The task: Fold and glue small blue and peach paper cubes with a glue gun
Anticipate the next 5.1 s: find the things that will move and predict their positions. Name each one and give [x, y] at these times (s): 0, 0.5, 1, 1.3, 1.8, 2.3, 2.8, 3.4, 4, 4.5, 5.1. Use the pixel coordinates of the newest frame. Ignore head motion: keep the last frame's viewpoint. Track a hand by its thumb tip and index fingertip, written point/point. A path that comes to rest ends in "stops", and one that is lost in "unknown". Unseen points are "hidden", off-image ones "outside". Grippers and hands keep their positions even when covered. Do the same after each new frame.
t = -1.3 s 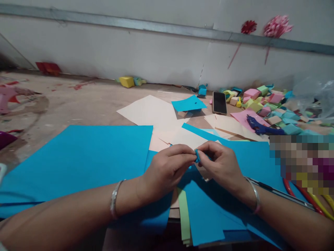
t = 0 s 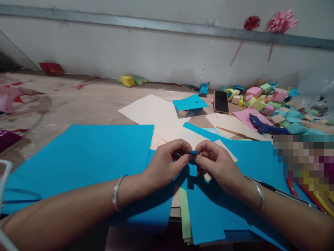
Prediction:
small folded blue paper strip: [194, 154] [193, 158] [191, 164] [191, 167] [194, 160] [197, 168] [196, 154] [197, 158] stops
left hand: [191, 155]/[193, 156] [186, 158]/[190, 161] [186, 160]/[193, 160] [187, 162]/[193, 162] [195, 164]/[192, 164] [198, 175]/[196, 174] [198, 158]/[197, 157] [197, 161]/[192, 157] [198, 156]/[188, 160] [195, 155]/[189, 155] [197, 160]/[194, 158]
right hand: [195, 158]/[196, 155] [193, 152]/[192, 162] [192, 161]/[192, 162] [193, 163]/[193, 164] [196, 162]/[198, 164] [200, 170]/[205, 179] [204, 155]/[196, 151] [199, 162]/[192, 155] [204, 161]/[203, 160] [202, 152]/[203, 163] [198, 156]/[197, 157]

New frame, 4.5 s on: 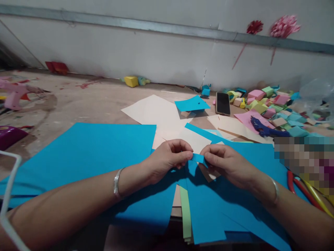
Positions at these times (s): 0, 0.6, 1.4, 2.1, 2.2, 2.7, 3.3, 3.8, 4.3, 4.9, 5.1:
small folded blue paper strip: [198, 159] [199, 159] [198, 160] [197, 154] [196, 152] [197, 156] [197, 154] [196, 156] [198, 157] [196, 159] [197, 160]
left hand: [197, 156]/[191, 155] [198, 160]/[196, 159] [197, 163]/[202, 157] [195, 160]/[197, 151] [195, 157]/[195, 149] [200, 163]/[195, 153] [196, 161]/[195, 153] [196, 163]/[194, 154] [201, 165]/[198, 156] [198, 163]/[194, 159] [197, 163]/[195, 160]
right hand: [203, 152]/[204, 163] [200, 156]/[199, 158] [200, 157]/[201, 158] [206, 153]/[197, 153] [204, 159]/[197, 151] [203, 161]/[199, 157] [204, 162]/[201, 156] [205, 162]/[203, 166] [206, 162]/[205, 167] [201, 163]/[202, 166] [201, 163]/[202, 167]

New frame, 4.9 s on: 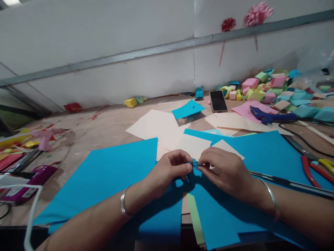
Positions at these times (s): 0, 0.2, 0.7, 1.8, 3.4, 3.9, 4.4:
small folded blue paper strip: [195, 163] [195, 164] [195, 165] [192, 164] [188, 156] [183, 163] [181, 168]
scissors with red and yellow handles: [311, 159] [311, 159] [311, 159] [311, 159] [317, 163] [320, 171] [326, 186]
left hand: [196, 167]/[193, 164] [195, 168]/[194, 165] [196, 168]/[196, 164] [195, 171]/[194, 162] [191, 158]/[188, 155] [186, 164]/[185, 163] [187, 174]/[187, 174]
right hand: [200, 166]/[202, 169] [200, 167]/[202, 170] [201, 164]/[201, 169] [201, 166]/[202, 170] outside unknown

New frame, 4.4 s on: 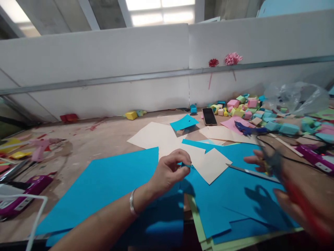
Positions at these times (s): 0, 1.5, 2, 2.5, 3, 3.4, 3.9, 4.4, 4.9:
small folded blue paper strip: [186, 165] hidden hidden hidden [185, 172] [187, 172] [186, 172] [187, 173] [179, 167]
scissors with red and yellow handles: [282, 174] [203, 185] [204, 186] [205, 186] [206, 186] [207, 186] [208, 186] [209, 187] [201, 213]
left hand: [190, 170]/[191, 169] [187, 174]/[184, 179] [185, 173]/[186, 177] [186, 174]/[186, 176] [191, 178]/[186, 176] [193, 177]/[184, 178] [192, 175]/[188, 175] [193, 178]/[185, 180] [180, 171]/[178, 169]
right hand: [263, 182]/[250, 158] [203, 192]/[202, 166] [206, 193]/[203, 167] [208, 192]/[203, 169] [208, 191]/[204, 169] [207, 192]/[205, 170] [207, 191]/[205, 170] [212, 189]/[207, 173] [200, 216]/[195, 194]

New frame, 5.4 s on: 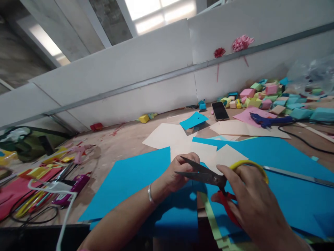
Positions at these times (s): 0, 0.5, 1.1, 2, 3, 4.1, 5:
small folded blue paper strip: [194, 169] [192, 163] [193, 162] [194, 158] [194, 158] [195, 155] [203, 163]
scissors with red and yellow handles: [221, 181] [220, 176] [221, 175] [218, 175] [217, 173] [262, 175] [306, 149]
left hand: [196, 167]/[191, 171] [199, 165]/[199, 167] [199, 163]/[199, 164] [199, 161]/[198, 157] [200, 164]/[199, 158] [198, 158]/[198, 159] [206, 166]/[205, 167]
right hand: [219, 188]/[220, 166] [215, 185]/[219, 163] [217, 183]/[220, 163] [217, 184]/[219, 164] [212, 183]/[218, 164] [261, 191]/[253, 170] [285, 155]/[281, 151]

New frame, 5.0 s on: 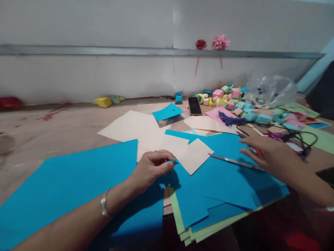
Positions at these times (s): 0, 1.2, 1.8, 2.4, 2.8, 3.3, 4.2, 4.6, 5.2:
left hand: [175, 164]/[174, 165] [175, 165]/[174, 154] [172, 160]/[174, 155] [173, 161]/[176, 156] [175, 161]/[178, 155] [176, 167]/[169, 161] [169, 164]/[173, 148] [171, 167]/[180, 160] [171, 160]/[176, 153]
right hand: [240, 151]/[238, 147] [182, 158]/[183, 163] [181, 160]/[179, 163] [181, 159]/[176, 161] [181, 159]/[179, 162] [178, 171]/[174, 169] [180, 156]/[182, 161] [178, 149]/[178, 152] unknown

